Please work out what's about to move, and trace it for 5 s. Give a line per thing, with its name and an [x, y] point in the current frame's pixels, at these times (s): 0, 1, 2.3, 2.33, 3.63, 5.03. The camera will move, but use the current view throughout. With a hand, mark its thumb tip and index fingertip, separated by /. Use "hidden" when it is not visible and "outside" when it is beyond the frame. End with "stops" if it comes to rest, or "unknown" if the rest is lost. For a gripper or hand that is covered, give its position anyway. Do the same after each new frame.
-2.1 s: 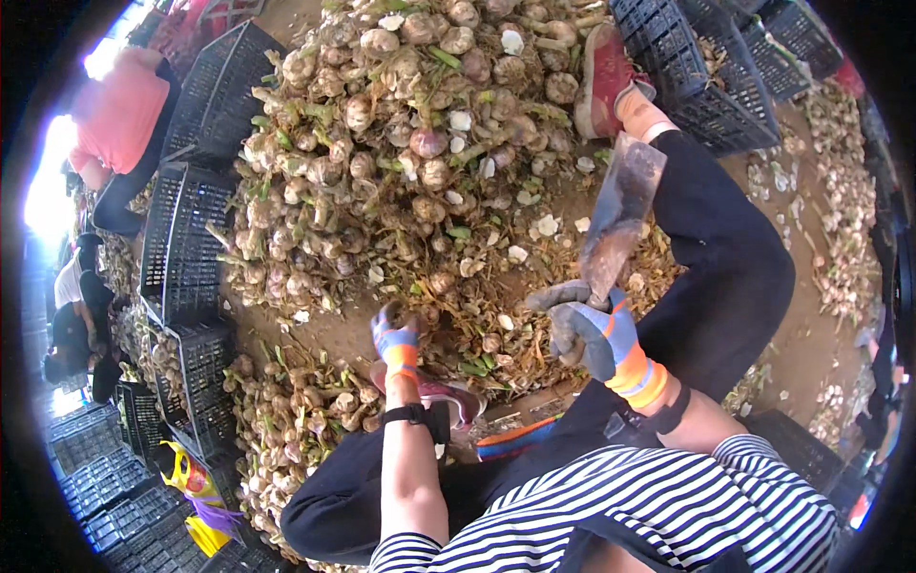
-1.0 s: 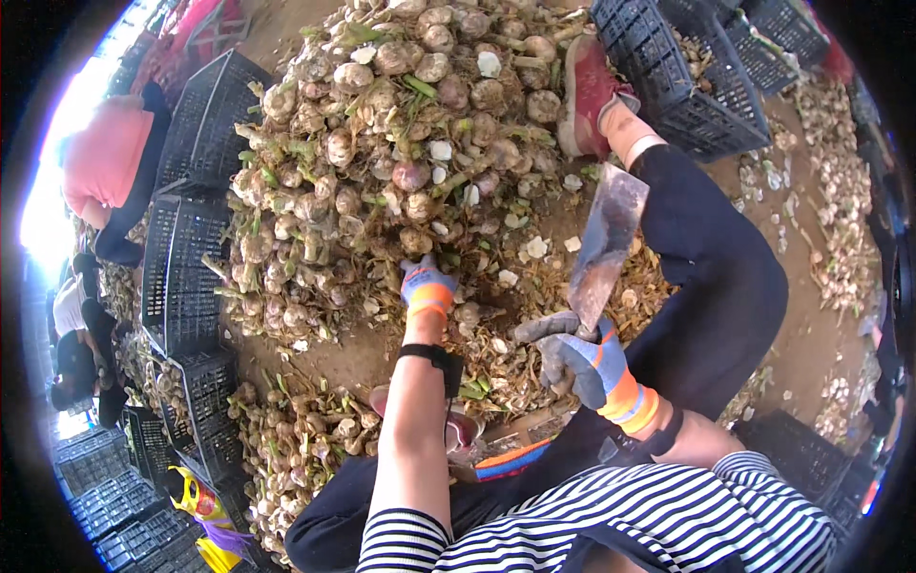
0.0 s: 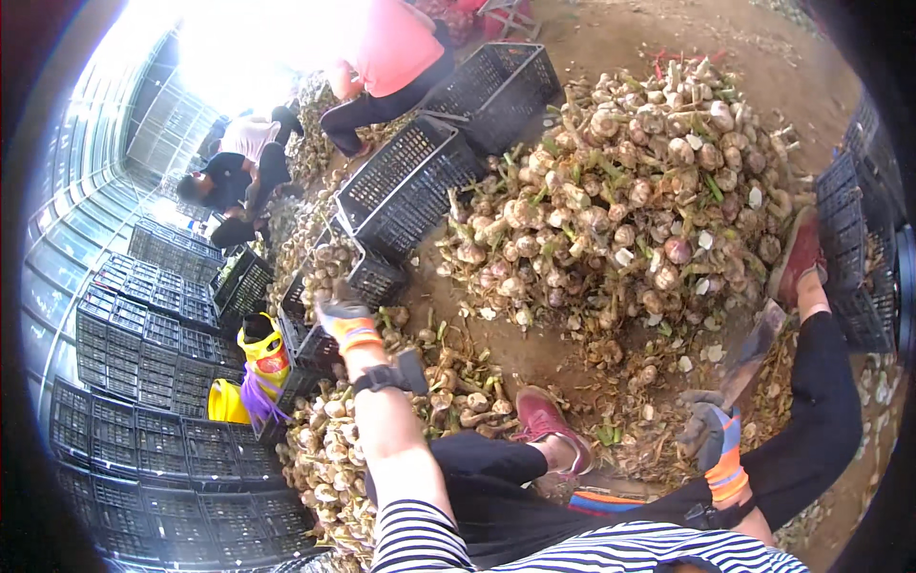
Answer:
steel cleaver: [753, 352] [754, 347] [662, 338] [661, 343] [635, 389] hidden
pale garlic bulb: hidden [641, 357] [590, 380] [588, 376] hidden hidden
garlic bulb with stalk: hidden hidden hidden hidden [630, 357] [572, 372]
left hand: [327, 286]/[336, 281] [651, 373]/[640, 345] [611, 385]/[608, 370] [608, 380]/[608, 367] [634, 369]/[636, 347] [569, 376]/[576, 365]
right hand: [703, 405]/[693, 398] [705, 411]/[697, 399] [666, 421]/[660, 417] [662, 426]/[654, 422] [668, 427]/[674, 417] [638, 417]/[645, 415]

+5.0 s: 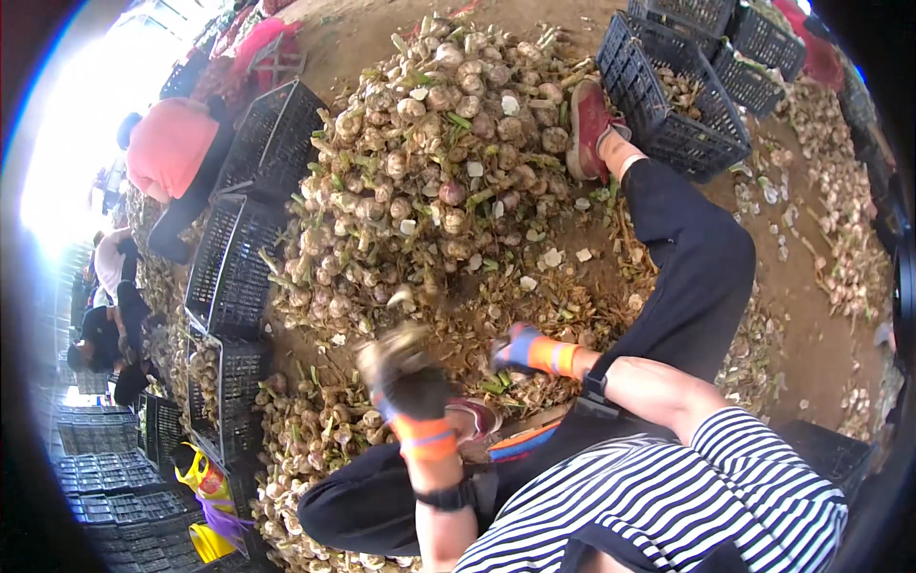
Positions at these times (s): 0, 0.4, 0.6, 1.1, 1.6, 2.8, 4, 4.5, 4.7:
steel cleaver: hidden [525, 246] [535, 248] [452, 356] [442, 380] [454, 268] [542, 230] [444, 370] [437, 392]
garlic bulb with stalk: hidden hidden hidden [455, 320] [451, 333] [391, 362] hidden hidden hidden
garlic bulb with stalk: [454, 221] [454, 221] [454, 221] [454, 221] [454, 221] [454, 221] [444, 235] [432, 333] [437, 343]
left hand: [377, 362]/[377, 350] [414, 303]/[402, 294] [451, 304]/[423, 290] [443, 322]/[441, 307] [435, 338]/[443, 319] [416, 360]/[390, 344] [447, 245]/[422, 232] [417, 335]/[417, 320] [407, 337]/[427, 325]
right hand: [496, 360]/[505, 354] [507, 323]/[496, 324] [519, 323]/[506, 319] [509, 367]/[511, 350] [515, 377]/[511, 358] [492, 327]/[499, 324] [515, 302]/[503, 299] [509, 368]/[509, 355] [512, 381]/[511, 363]

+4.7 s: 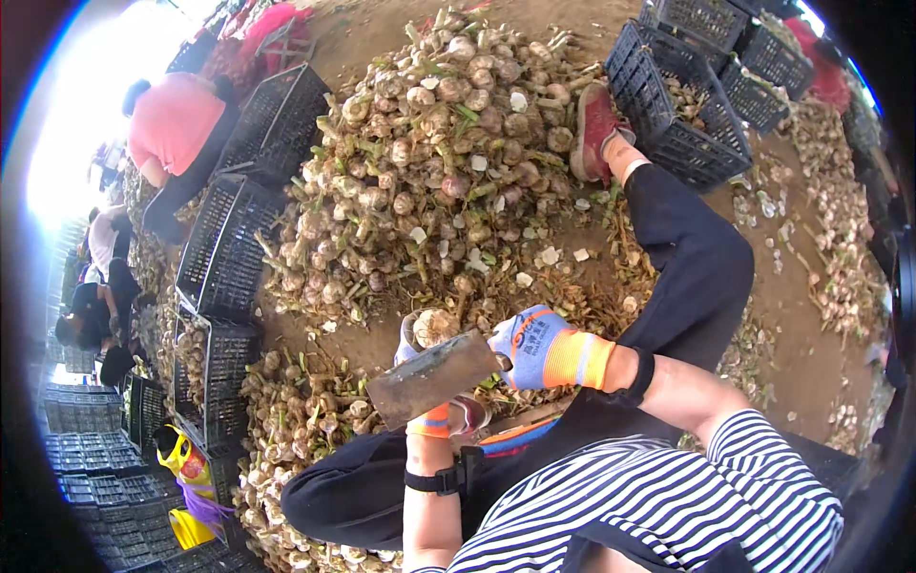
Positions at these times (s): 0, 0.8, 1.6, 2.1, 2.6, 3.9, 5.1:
steel cleaver: [434, 377] hidden [503, 244] [458, 326] [445, 366] hidden [571, 218]
garlic bulb with stalk: [435, 328] [400, 342] hidden hidden hidden hidden hidden
garlic bulb with long stalk: hidden hidden hidden [450, 303] [454, 318] [393, 344] hidden
left hand: [405, 321]/[426, 310] [425, 337]/[398, 323] [460, 296]/[440, 290] [450, 306]/[448, 296] [443, 315]/[447, 301] [381, 334]/[389, 330] [440, 335]/[418, 323]
right hand: [510, 370]/[509, 353] [495, 328]/[496, 328] [522, 302]/[509, 298] [516, 345]/[522, 329] [516, 367]/[517, 344] [475, 359]/[471, 360] [533, 286]/[518, 286]

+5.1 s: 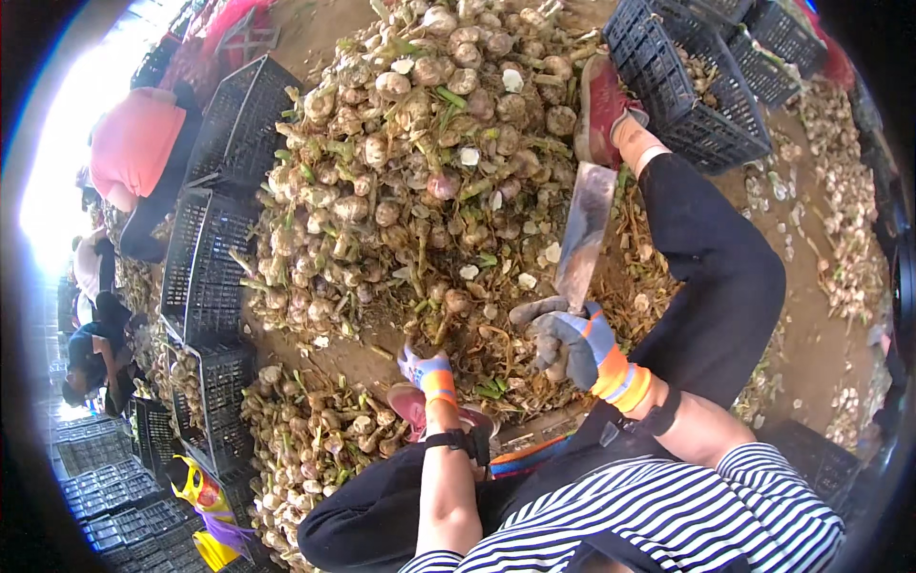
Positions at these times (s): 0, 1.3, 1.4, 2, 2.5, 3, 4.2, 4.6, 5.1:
steel cleaver: [584, 235] [452, 417] [446, 423] [450, 410] [459, 317] [553, 243] [450, 402] [482, 289] [501, 278]
garlic bulb with green stalk: [425, 344] [448, 358] [445, 362] [455, 361] [387, 392] hidden hidden hidden hidden
garlic bulb with stalk: [457, 301] [457, 301] [457, 301] [457, 301] [457, 301] [457, 301] [452, 352] [454, 370] [369, 402]
left hand: [437, 347]/[412, 336] [441, 360]/[433, 336] [430, 363]/[426, 340] [466, 371]/[452, 355] [384, 391]/[387, 383] [415, 319]/[400, 304] [441, 355]/[446, 342] [479, 376]/[441, 356] [341, 428]/[339, 410]
right hand: [542, 322]/[523, 318] [529, 410]/[526, 385] [527, 413]/[523, 389] [525, 395]/[520, 372] [490, 397]/[485, 397] [523, 335]/[504, 333] [526, 399]/[523, 376] [526, 339]/[533, 323] [501, 377]/[499, 379]

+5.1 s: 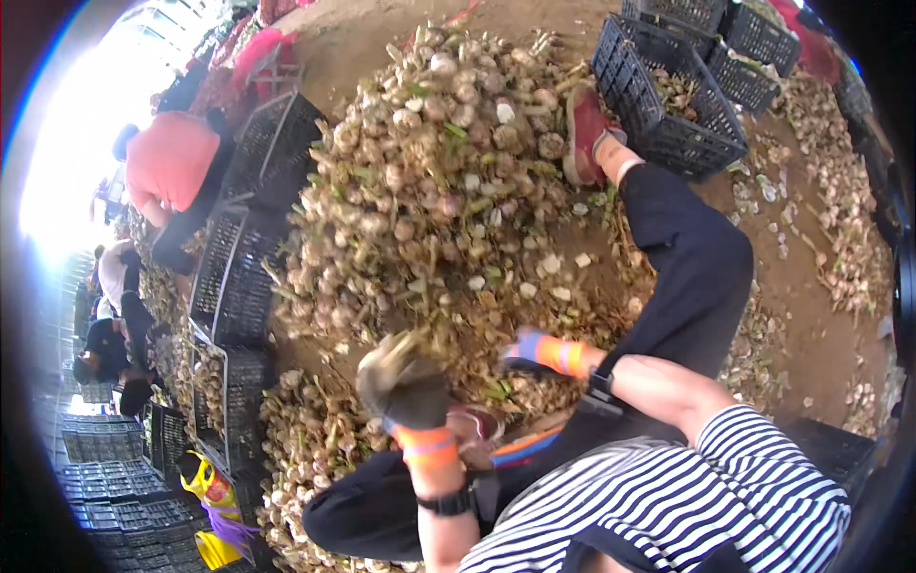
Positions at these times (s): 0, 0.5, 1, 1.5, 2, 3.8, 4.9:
steel cleaver: [496, 272] [513, 257] [538, 243] [539, 242] [460, 348] [464, 361] [514, 263]
garlic bulb with stalk: hidden hidden hidden hidden [446, 329] [458, 346] hidden
left hand: [353, 387]/[353, 372] [420, 283]/[402, 279] [425, 294]/[404, 296] [471, 338]/[443, 322] [437, 342]/[439, 326] [469, 349]/[446, 336] [430, 294]/[404, 294]
right hand: [499, 363]/[497, 365] [505, 329]/[491, 333] [515, 315]/[500, 319] [513, 315]/[500, 314] [517, 361]/[522, 349] [517, 369]/[520, 353] [502, 326]/[494, 330]

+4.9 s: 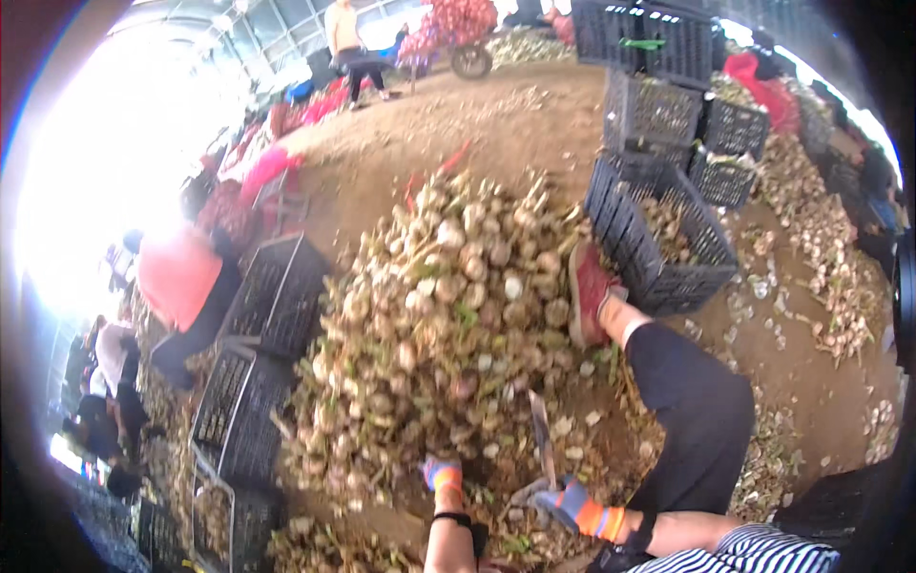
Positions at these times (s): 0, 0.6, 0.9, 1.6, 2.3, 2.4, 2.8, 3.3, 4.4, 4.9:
steel cleaver: [542, 434] [521, 444] [480, 529] [481, 545] [493, 468] [487, 487] [570, 398] [563, 431] [486, 534] [502, 493]
garlic bulb with stalk: hidden [456, 469] [469, 492] [481, 502] [434, 527] [433, 530] hidden hidden hidden hidden
garlic bulb with stalk: hidden hidden hidden hidden hidden hidden [478, 449] [481, 448] [485, 521] [441, 552]
left hand: [457, 449]/[430, 445] [466, 463]/[456, 454] [475, 507]/[478, 496] [488, 510]/[470, 492] [423, 525]/[432, 519] [422, 529]/[428, 522] [379, 523]/[358, 515] [495, 452]/[477, 442] [494, 511]/[479, 497] [449, 520]/[448, 514]
right hand: [533, 492]/[525, 494] [537, 489]/[526, 483] [538, 534]/[539, 512] [546, 532]/[542, 516] [521, 529]/[513, 534] [511, 541]/[503, 540] [545, 468]/[531, 468] [543, 475]/[531, 474] [547, 530]/[540, 511] [518, 535]/[511, 534]

